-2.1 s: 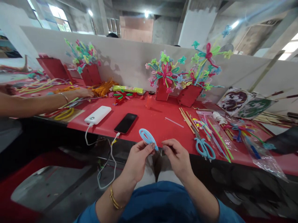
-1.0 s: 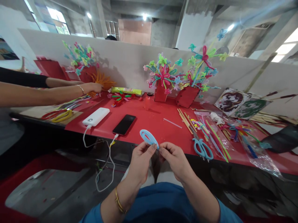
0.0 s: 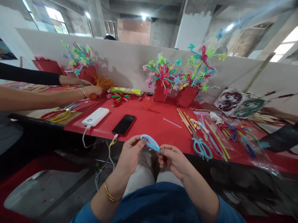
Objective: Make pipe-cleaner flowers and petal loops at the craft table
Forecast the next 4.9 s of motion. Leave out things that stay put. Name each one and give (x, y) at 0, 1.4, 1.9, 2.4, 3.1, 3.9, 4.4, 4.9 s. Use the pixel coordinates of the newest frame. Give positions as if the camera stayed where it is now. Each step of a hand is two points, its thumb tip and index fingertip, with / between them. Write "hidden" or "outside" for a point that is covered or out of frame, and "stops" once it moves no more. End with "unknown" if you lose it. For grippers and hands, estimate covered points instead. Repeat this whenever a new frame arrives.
light blue pipe-cleaner loop: (150, 142) (150, 130) stops
lime green pipe cleaner: (218, 139) (218, 139) (218, 139) (218, 139) (218, 139) (231, 151) (246, 163) (277, 187)
left hand: (147, 139)/(146, 138) (167, 171)/(168, 172) (173, 171)/(173, 172) (174, 162)/(173, 165) (191, 160)/(192, 162) (228, 162)/(227, 151) (241, 160)/(241, 157) (212, 166)/(215, 170)

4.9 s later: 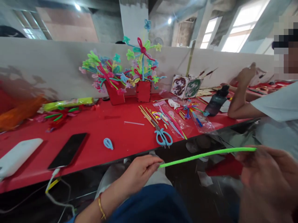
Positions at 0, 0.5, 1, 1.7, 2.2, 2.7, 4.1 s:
lime green pipe cleaner: (207, 154) (164, 172) (132, 164) (135, 158) (137, 162) (133, 162) (127, 159)
left hand: (159, 163)/(165, 163) (132, 182)/(138, 184) (111, 170)/(117, 166) (114, 171)/(121, 169) (133, 168)/(139, 164) (132, 170)/(137, 169) (126, 167)/(127, 170)
right hand: (254, 147)/(250, 149) (154, 181)/(152, 177) (138, 167)/(139, 167) (133, 162)/(135, 165) (131, 153)/(132, 155) (131, 157)/(131, 156) (126, 169)/(128, 170)

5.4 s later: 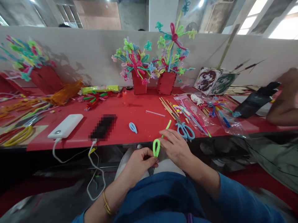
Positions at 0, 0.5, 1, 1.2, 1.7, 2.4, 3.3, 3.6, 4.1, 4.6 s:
lime green pipe cleaner: (157, 146) (156, 148) (157, 149) (157, 149) (154, 145) (155, 144) (153, 143) (152, 142) (155, 144) (155, 143)
left hand: (158, 158)/(156, 160) (155, 158)/(156, 160) (158, 158)/(157, 160) (157, 157)/(154, 155) (156, 154)/(155, 155) (154, 152)/(156, 155) (155, 150)/(157, 153) (153, 147)/(154, 153) (155, 151)/(156, 156) (155, 151)/(157, 157)
right hand: (162, 143)/(157, 140) (160, 143)/(158, 142) (158, 145)/(155, 145) (159, 145)/(156, 143) (158, 144)/(156, 139) (156, 144)/(153, 144) (154, 141)/(154, 138) (153, 142)/(152, 139) (156, 140)/(157, 143) (155, 140)/(156, 143)

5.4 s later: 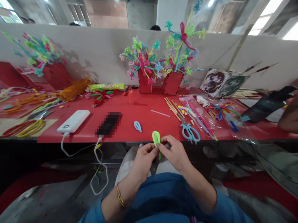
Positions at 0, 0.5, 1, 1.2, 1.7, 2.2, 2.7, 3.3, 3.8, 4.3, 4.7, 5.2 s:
lime green pipe cleaner: (156, 139) (156, 142) (158, 144) (157, 144) (150, 141) (144, 140) (146, 144) (145, 146) (147, 147) (144, 146) (147, 154) (146, 146)
left hand: (160, 146)/(160, 151) (162, 149)/(164, 155) (163, 150)/(164, 156) (162, 151)/(163, 153) (158, 147)/(159, 146) (154, 143)/(153, 141) (157, 146)/(157, 148) (155, 145)/(154, 148) (157, 149)/(157, 152) (155, 146)/(155, 147) (157, 151)/(158, 152) (157, 147)/(157, 149)
right hand: (159, 144)/(160, 144) (160, 143)/(159, 146) (160, 140)/(160, 145) (159, 139)/(158, 143) (157, 145)/(154, 146) (156, 147)/(155, 147) (160, 148)/(158, 150) (160, 145)/(158, 148) (161, 148)/(160, 150) (158, 149)/(156, 150) (158, 147)/(159, 153) (160, 149)/(157, 149)

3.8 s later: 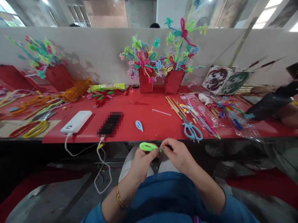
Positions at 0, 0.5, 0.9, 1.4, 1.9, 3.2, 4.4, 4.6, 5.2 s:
lime green pipe cleaner: (149, 147) (146, 145) (149, 154) (148, 146) (148, 145) (151, 144) (152, 145) (153, 142) (154, 143)
left hand: (159, 148)/(159, 151) (157, 145)/(157, 147) (159, 150)/(160, 152) (159, 146)/(159, 149) (159, 146)/(159, 149) (154, 146)/(154, 146) (148, 140)/(148, 141) (147, 140)/(149, 139) (152, 146)/(153, 144)
right hand: (162, 147)/(162, 150) (160, 148)/(158, 149) (160, 146)/(161, 153) (162, 148)/(159, 149) (165, 143)/(164, 145) (160, 152)/(159, 156) (158, 150)/(157, 154) (160, 147)/(159, 150) (162, 143)/(161, 145)

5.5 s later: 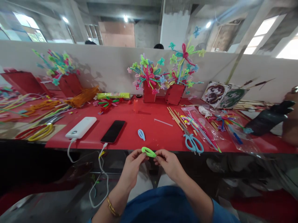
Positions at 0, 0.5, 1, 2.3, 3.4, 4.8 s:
lime green pipe cleaner: (149, 152) (134, 135) (135, 136) (136, 133) stops
left hand: (147, 152)/(148, 153) (133, 157)/(134, 155) (129, 158)/(130, 156) (161, 165)/(161, 166) (165, 167)/(164, 168) (219, 151)/(219, 143)
right hand: (157, 157)/(153, 156) (139, 138)/(137, 136) (137, 138)/(136, 137) (221, 143)/(217, 141) (224, 143)/(222, 146) unknown

